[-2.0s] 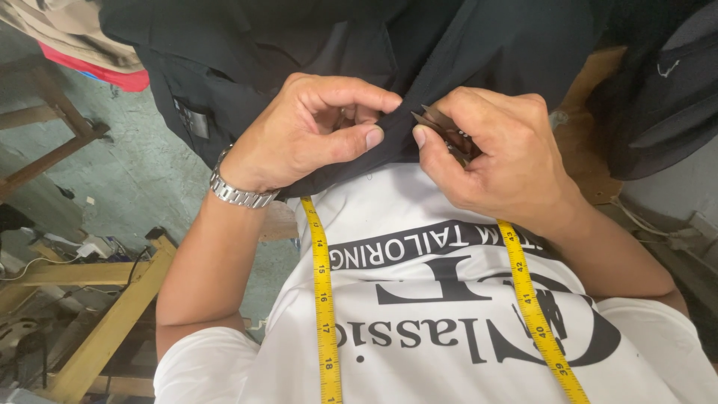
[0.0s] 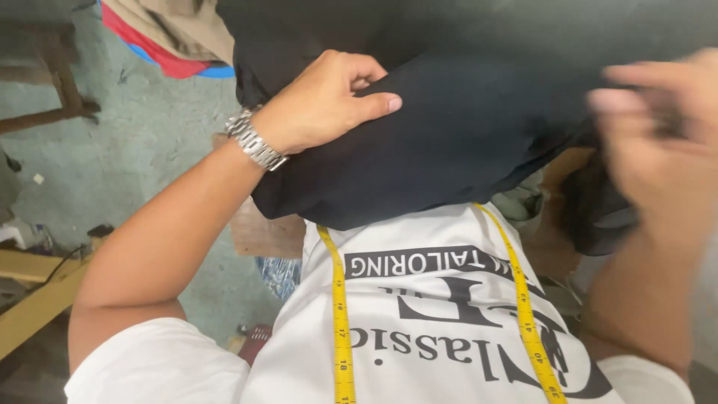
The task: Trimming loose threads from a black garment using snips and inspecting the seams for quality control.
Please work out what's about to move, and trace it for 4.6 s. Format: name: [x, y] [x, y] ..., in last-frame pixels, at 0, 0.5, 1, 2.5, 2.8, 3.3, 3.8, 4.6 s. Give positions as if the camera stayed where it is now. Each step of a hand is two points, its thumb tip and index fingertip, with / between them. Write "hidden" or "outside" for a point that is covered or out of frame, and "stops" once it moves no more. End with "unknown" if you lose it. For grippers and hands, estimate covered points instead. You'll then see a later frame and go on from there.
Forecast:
black garment: [426, 107] [463, 98] [412, 112] [396, 95] [361, 126] [400, 147] [333, 70] outside
metal thread snips: [664, 114] outside hidden outside [438, 39] hidden hidden outside
left hand: [397, 102]/[380, 108] [437, 123]/[456, 108] [345, 54]/[353, 50] [299, 79]/[326, 61] [425, 30]/[361, 41] [237, 108]/[247, 81] outside outside
right hand: [605, 84]/[615, 77] [612, 115]/[629, 104] unknown

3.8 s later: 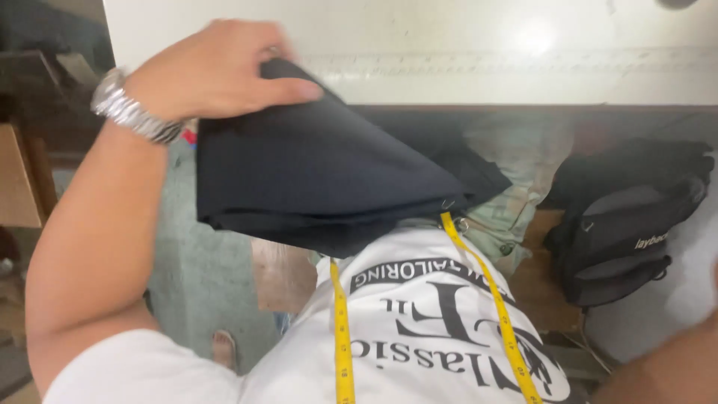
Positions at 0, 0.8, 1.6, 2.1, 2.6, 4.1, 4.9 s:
black garment: [331, 174] [368, 131] [391, 125] [385, 111] [378, 115] [296, 130] [440, 191]
metal thread snips: hidden [660, 63] [631, 124] outside hidden [461, 152] [673, 180]
left hand: [308, 99]/[281, 88] [372, 66]/[359, 15] [487, 48]/[452, 62] [430, 26]/[422, 27] [442, 60]/[435, 31] [425, 164]/[394, 189] [448, 152]/[422, 133]

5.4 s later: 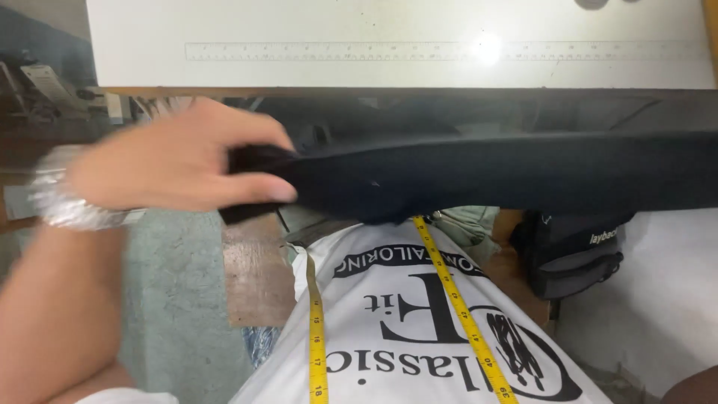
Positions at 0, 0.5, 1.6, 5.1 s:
black garment: [426, 174] [358, 173] [342, 173] [369, 92]
metal thread snips: [571, 174] [547, 178] [443, 147] hidden
left hand: [291, 191]/[291, 174] [306, 184]/[306, 174] unknown

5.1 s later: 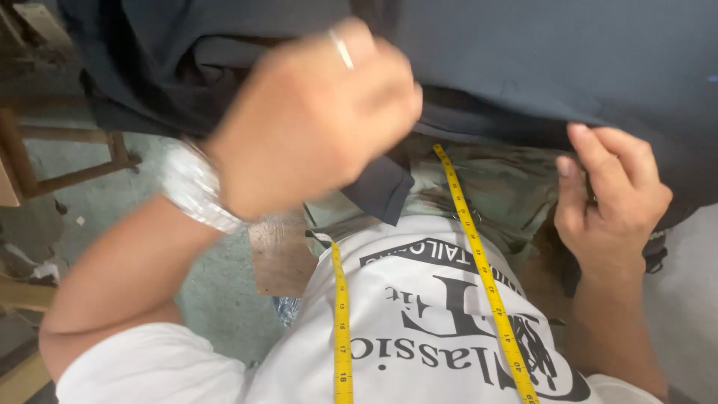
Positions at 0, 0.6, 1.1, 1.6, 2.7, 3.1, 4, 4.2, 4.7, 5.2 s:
black garment: [438, 73] [430, 52] [381, 57] [405, 155] [426, 180] [420, 190] [387, 170] [381, 171] [399, 144] [401, 144]
metal thread snips: hidden outside hidden hidden [504, 136] [513, 153] [505, 243] [512, 229] [564, 148] [466, 188]
left hand: [394, 70]/[362, 98] [387, 62]/[396, 81] [283, 74]/[293, 111] [364, 164]/[358, 152] [432, 159]/[422, 169] [430, 175]/[423, 182] [397, 208]/[416, 221] [408, 216]/[425, 237] [445, 169]/[456, 186] [419, 177]/[407, 210]
right hand: [568, 152]/[574, 133] [704, 184]/[704, 125] unknown

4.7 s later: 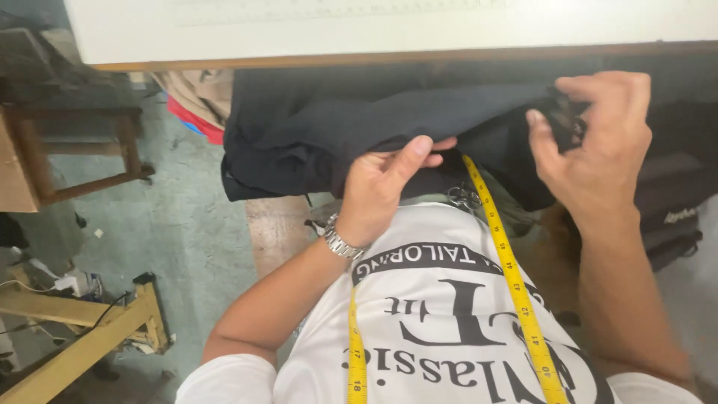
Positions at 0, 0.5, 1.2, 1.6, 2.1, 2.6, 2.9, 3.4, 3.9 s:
metal thread snips: [564, 118] [454, 165] [450, 168] [449, 172] stops
left hand: [427, 143]/[444, 164] [404, 157]/[393, 194] [412, 167]/[427, 168] [402, 169]/[413, 181] [399, 168]/[381, 202] [398, 168]/[372, 201] [398, 170]/[373, 203] [402, 174]/[408, 198] [409, 176]/[420, 194]
right hand: [542, 111]/[565, 85] [436, 157]/[432, 157] [434, 162]/[433, 167] [431, 166]/[428, 165] [429, 168]/[426, 167] [428, 168]/[425, 168] [429, 167]/[427, 167] [428, 169]/[426, 171] [430, 169]/[430, 173]

